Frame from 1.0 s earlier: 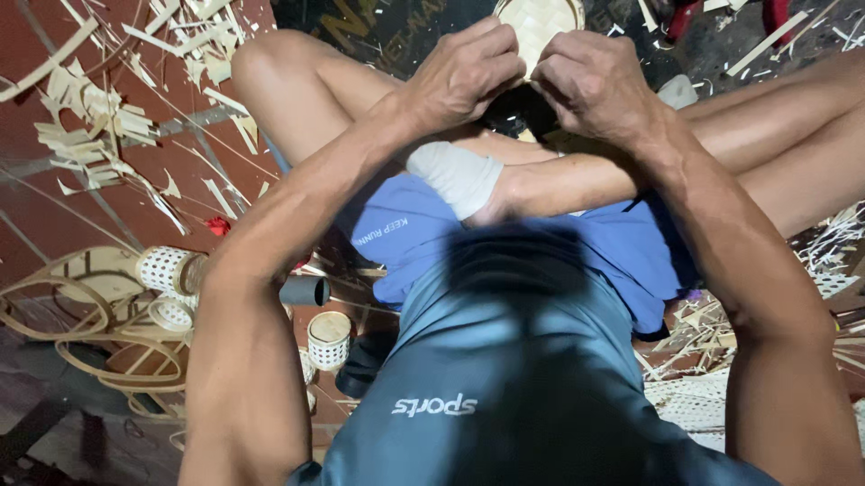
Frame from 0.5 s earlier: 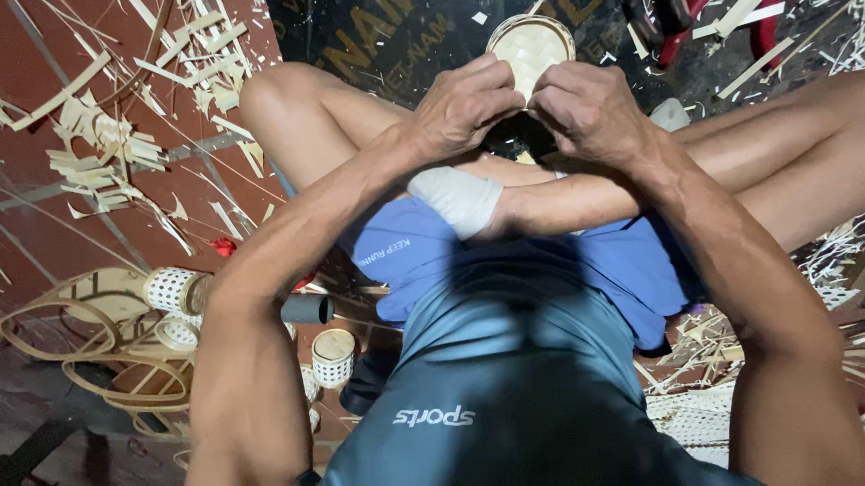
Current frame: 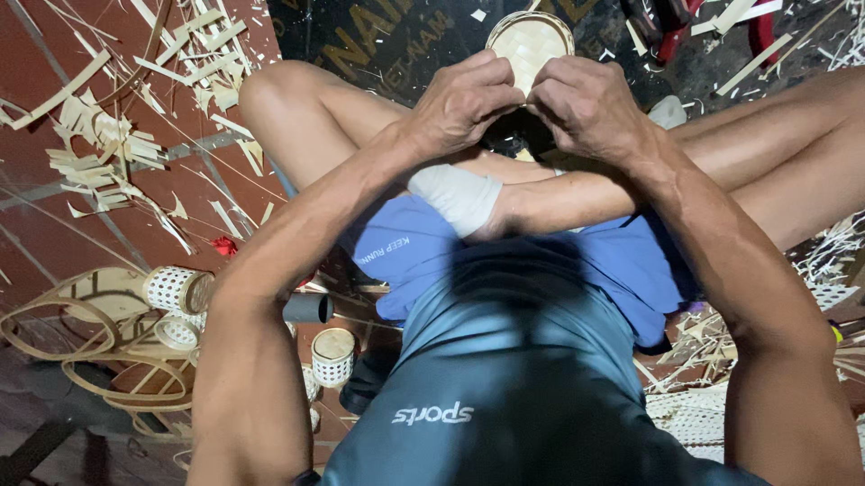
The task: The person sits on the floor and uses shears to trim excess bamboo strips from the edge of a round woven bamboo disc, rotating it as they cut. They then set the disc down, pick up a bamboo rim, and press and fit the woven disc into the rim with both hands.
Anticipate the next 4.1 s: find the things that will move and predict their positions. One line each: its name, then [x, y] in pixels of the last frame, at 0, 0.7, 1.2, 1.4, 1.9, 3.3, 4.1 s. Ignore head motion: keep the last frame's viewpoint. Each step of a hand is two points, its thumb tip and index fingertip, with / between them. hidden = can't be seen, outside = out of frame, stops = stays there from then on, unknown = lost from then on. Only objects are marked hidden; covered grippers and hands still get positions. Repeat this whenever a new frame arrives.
left hand: [512, 112]/[520, 100] [517, 97]/[523, 88] [520, 91]/[519, 86] [522, 89]/[519, 85] [522, 88]/[516, 90] [515, 100]/[520, 102] [517, 98]/[518, 101]
right hand: [531, 108]/[542, 102] [530, 95]/[544, 86] [524, 85]/[544, 84] [527, 82]/[545, 83] [529, 85]/[542, 83] [536, 106]/[552, 105] [562, 94]/[569, 92]

